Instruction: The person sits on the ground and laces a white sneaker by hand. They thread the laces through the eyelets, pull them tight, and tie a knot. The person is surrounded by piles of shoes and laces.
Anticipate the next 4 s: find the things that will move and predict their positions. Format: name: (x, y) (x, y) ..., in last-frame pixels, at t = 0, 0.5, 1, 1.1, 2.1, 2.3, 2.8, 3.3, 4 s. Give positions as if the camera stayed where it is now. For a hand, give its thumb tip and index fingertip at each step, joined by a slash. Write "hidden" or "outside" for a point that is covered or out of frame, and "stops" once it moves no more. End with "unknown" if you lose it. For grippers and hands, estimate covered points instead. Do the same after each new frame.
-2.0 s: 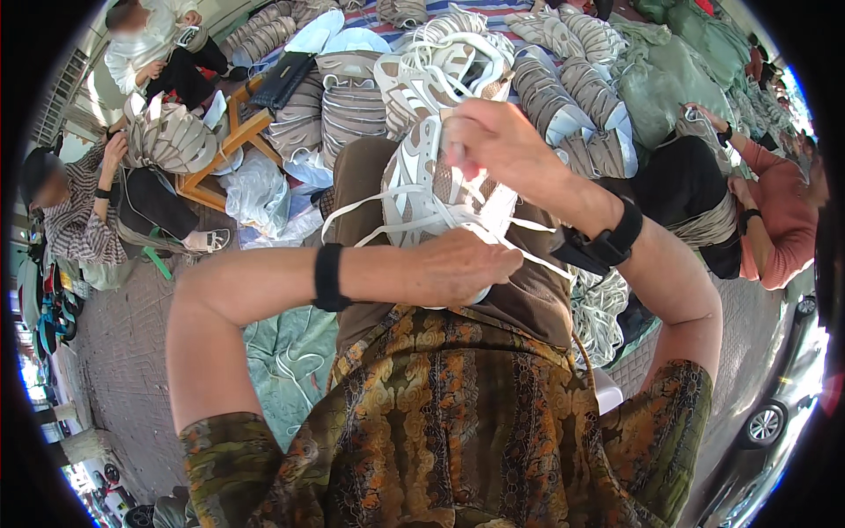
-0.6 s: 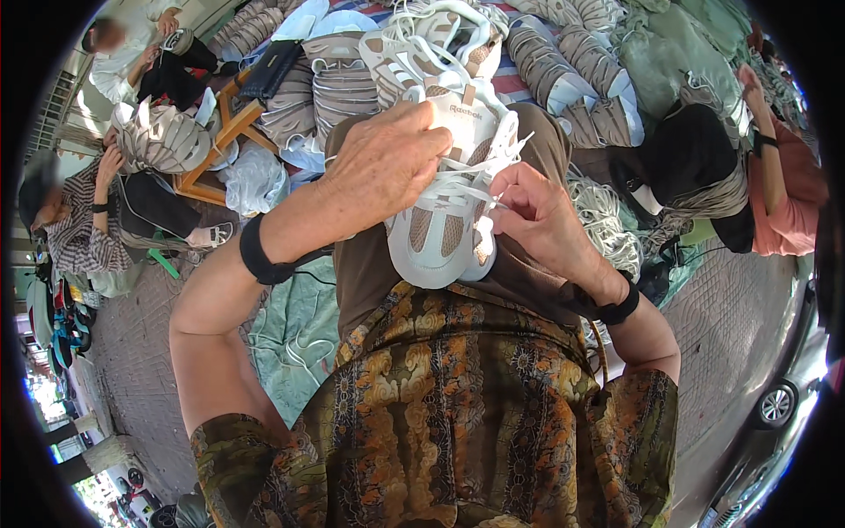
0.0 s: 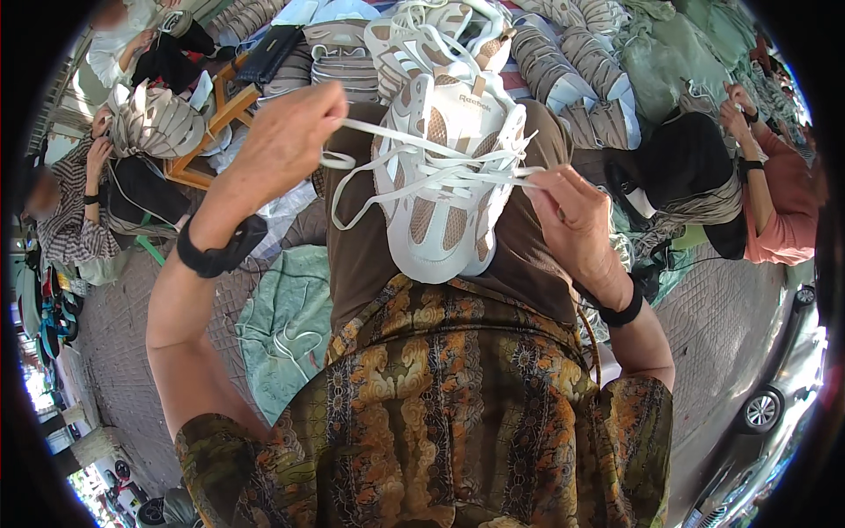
flat white shoelace: (449, 164) (440, 157) (437, 154) (438, 153) (453, 157) (458, 158) (466, 155) stops
left hand: (334, 117)/(324, 114) (286, 143)/(274, 139) (181, 120)/(178, 117) (177, 105)/(174, 102) (404, 150)/(410, 141) (395, 155)/(415, 141) (401, 132)/(417, 117) (409, 142)/(416, 123) (398, 134)/(409, 110)
right hand: (534, 186)/(534, 183) (551, 153)/(553, 148) (485, 190)/(494, 173) (485, 192)/(493, 175) (507, 152)/(510, 151) (527, 151)/(528, 149) (702, 201)/(703, 196) (745, 263)/(746, 258) (679, 223)/(679, 217)

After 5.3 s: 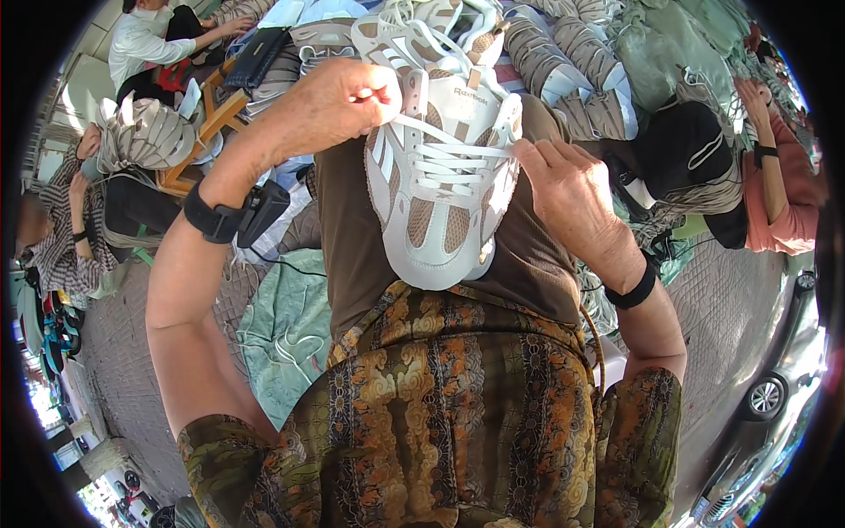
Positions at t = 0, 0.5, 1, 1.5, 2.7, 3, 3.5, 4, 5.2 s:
left hand: (383, 107)/(377, 113) (370, 127)/(367, 117) (256, 131)/(253, 128) (176, 207)/(175, 211) (176, 262)/(177, 258) (175, 242)/(174, 238) (269, 148)/(273, 140) (341, 135)/(346, 126) (397, 134)/(433, 107)
right hand: (540, 175)/(527, 161) (585, 185)/(579, 175) (656, 234)/(656, 234) (675, 291)/(676, 287) (516, 163)/(513, 157) (518, 166)/(515, 160) (517, 182)/(510, 181) (523, 166)/(517, 162) (509, 157)/(509, 151)

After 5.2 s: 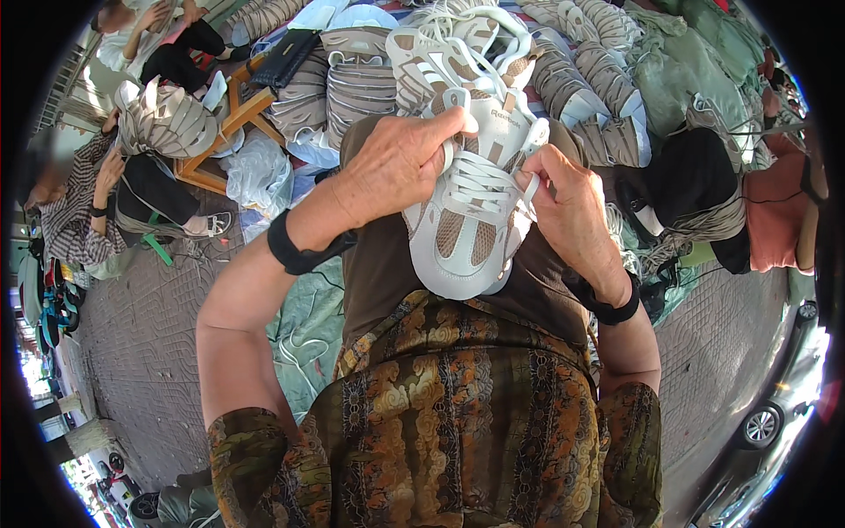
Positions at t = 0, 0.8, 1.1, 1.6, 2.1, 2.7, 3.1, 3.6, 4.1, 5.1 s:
white and tan sneaker upper: (473, 195) (468, 204) (469, 211) (463, 210) (496, 199) (452, 189) (451, 214) (472, 200) stops
flat white shoelace: (479, 178) (473, 183) (472, 193) (466, 195) (511, 189) (459, 177) (459, 189) (481, 177) (482, 179) (475, 172)
left hand: (428, 149)/(465, 126) (425, 153)/(452, 129) (427, 173)/(446, 154) (444, 152)/(465, 141) (548, 158)/(542, 152) (520, 355)/(530, 346) (552, 458)/(574, 444) (563, 45)/(566, 25) (454, 158)/(451, 146) (276, 124)/(267, 128)
right hand: (532, 179)/(533, 174) (531, 192)/(525, 163) (521, 195)/(524, 175) (506, 173)/(513, 176) (567, 123)/(548, 117) (501, 103)/(505, 125) (159, 42)/(164, 71) (535, 228)/(539, 204) (540, 211)/(544, 202) (539, 205)/(535, 198)

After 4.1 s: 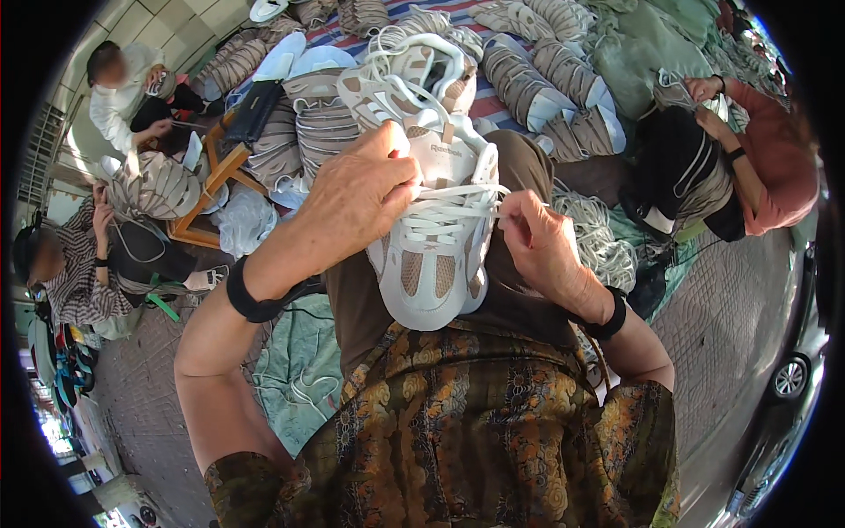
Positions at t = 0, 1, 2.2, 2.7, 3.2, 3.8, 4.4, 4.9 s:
left hand: (409, 190)/(405, 179) (247, 183)/(239, 188) (398, 216)/(395, 200) (391, 193)/(396, 181) (398, 226)/(401, 213) (394, 185)/(408, 173) (410, 171)/(423, 160) (305, 182)/(331, 165)
right hand: (508, 224)/(510, 215) (502, 219)/(496, 213) (464, 196)/(460, 181) (471, 185)/(472, 180) (666, 209)/(667, 206) (719, 225)/(722, 225) (612, 214)/(609, 203) (461, 178)/(458, 171)

